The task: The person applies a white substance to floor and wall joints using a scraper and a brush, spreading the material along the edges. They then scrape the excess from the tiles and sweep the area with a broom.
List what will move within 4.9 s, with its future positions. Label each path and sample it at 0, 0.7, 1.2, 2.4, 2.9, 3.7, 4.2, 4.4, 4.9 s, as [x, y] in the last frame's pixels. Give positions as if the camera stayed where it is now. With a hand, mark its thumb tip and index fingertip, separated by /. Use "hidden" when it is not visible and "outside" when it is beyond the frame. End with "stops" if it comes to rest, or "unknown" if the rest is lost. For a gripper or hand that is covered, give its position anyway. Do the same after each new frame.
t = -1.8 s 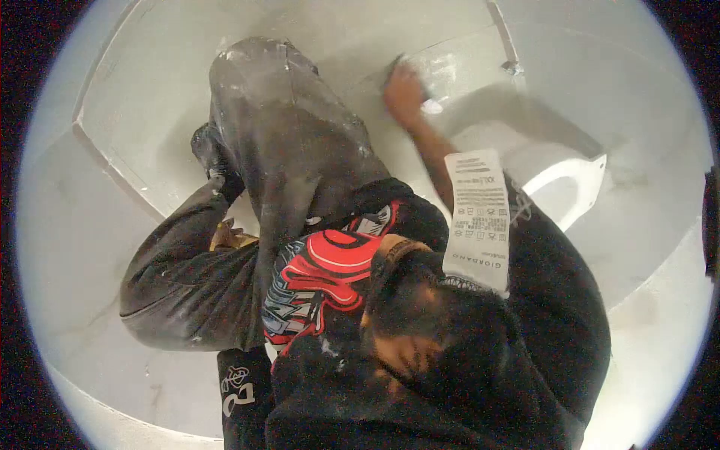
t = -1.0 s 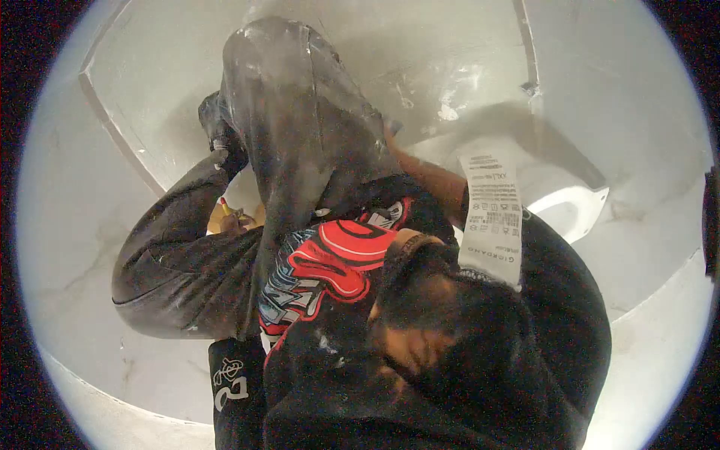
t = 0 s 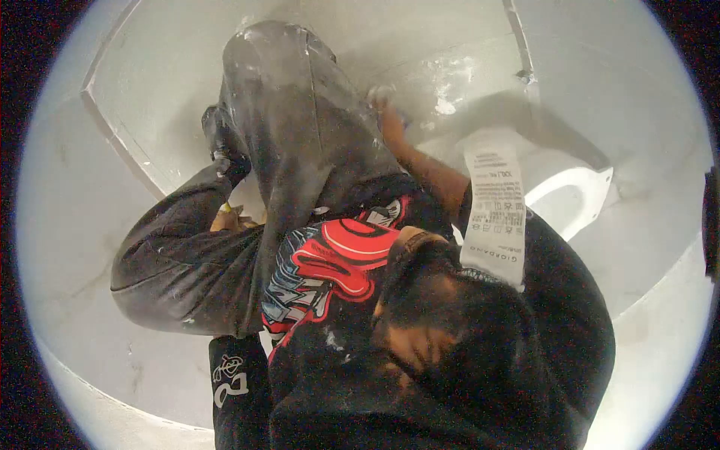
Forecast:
blue plastic scraper: [394, 112] [433, 76] [407, 105] [422, 108] [464, 65] [407, 81] [474, 49] [500, 42] [441, 56]
yellow-handled paintbrush: [226, 209] [228, 209] [228, 210] [230, 210] [226, 211] [231, 213] [228, 215] [223, 218] [241, 110]
left hand: [239, 206]/[246, 209] [242, 206]/[247, 210] [243, 211]/[249, 215] [244, 209]/[252, 214] [241, 206]/[250, 212] [241, 210]/[249, 212] [240, 215]/[247, 215] [238, 216]/[244, 216] [155, 172]/[152, 170]
right hand: [373, 109]/[374, 93] [418, 89]/[433, 76] [409, 115]/[425, 100] [413, 117]/[438, 107] [454, 75]/[468, 64] [411, 88]/[423, 69] [477, 58]/[483, 57] [492, 53]/[498, 54] [436, 63]/[451, 52]

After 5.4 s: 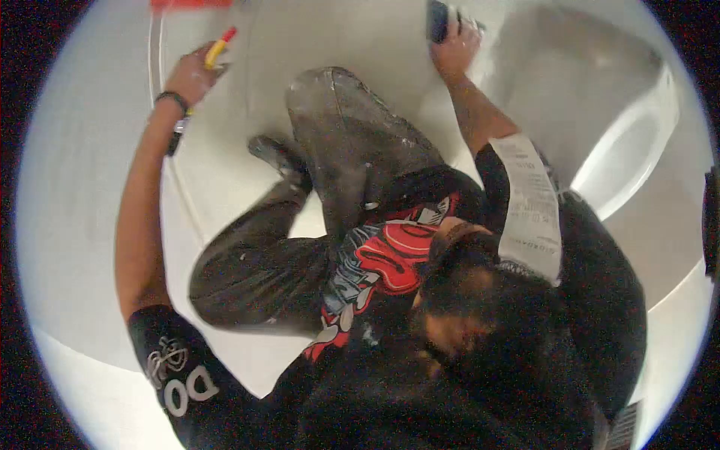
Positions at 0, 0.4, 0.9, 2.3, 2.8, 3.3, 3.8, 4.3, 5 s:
blue plastic scraper: [448, 22] [473, 44] [472, 53] [426, 185] [422, 179] [424, 171] [414, 147] [396, 143] [399, 255]
yellow-handled paintbrush: [200, 84] outside outside outside outside outside outside outside [337, 23]
left hand: [227, 68]/[222, 48] outside [407, 25]/[396, 21] outside outside outside outside outside outside
right hand: [439, 37]/[451, 14] [478, 54]/[496, 37] [463, 64]/[482, 44] [413, 185]/[431, 183] [414, 179]/[429, 183] [410, 175]/[429, 174] [411, 156]/[431, 153] [392, 155]/[406, 146] [388, 256]/[401, 255]

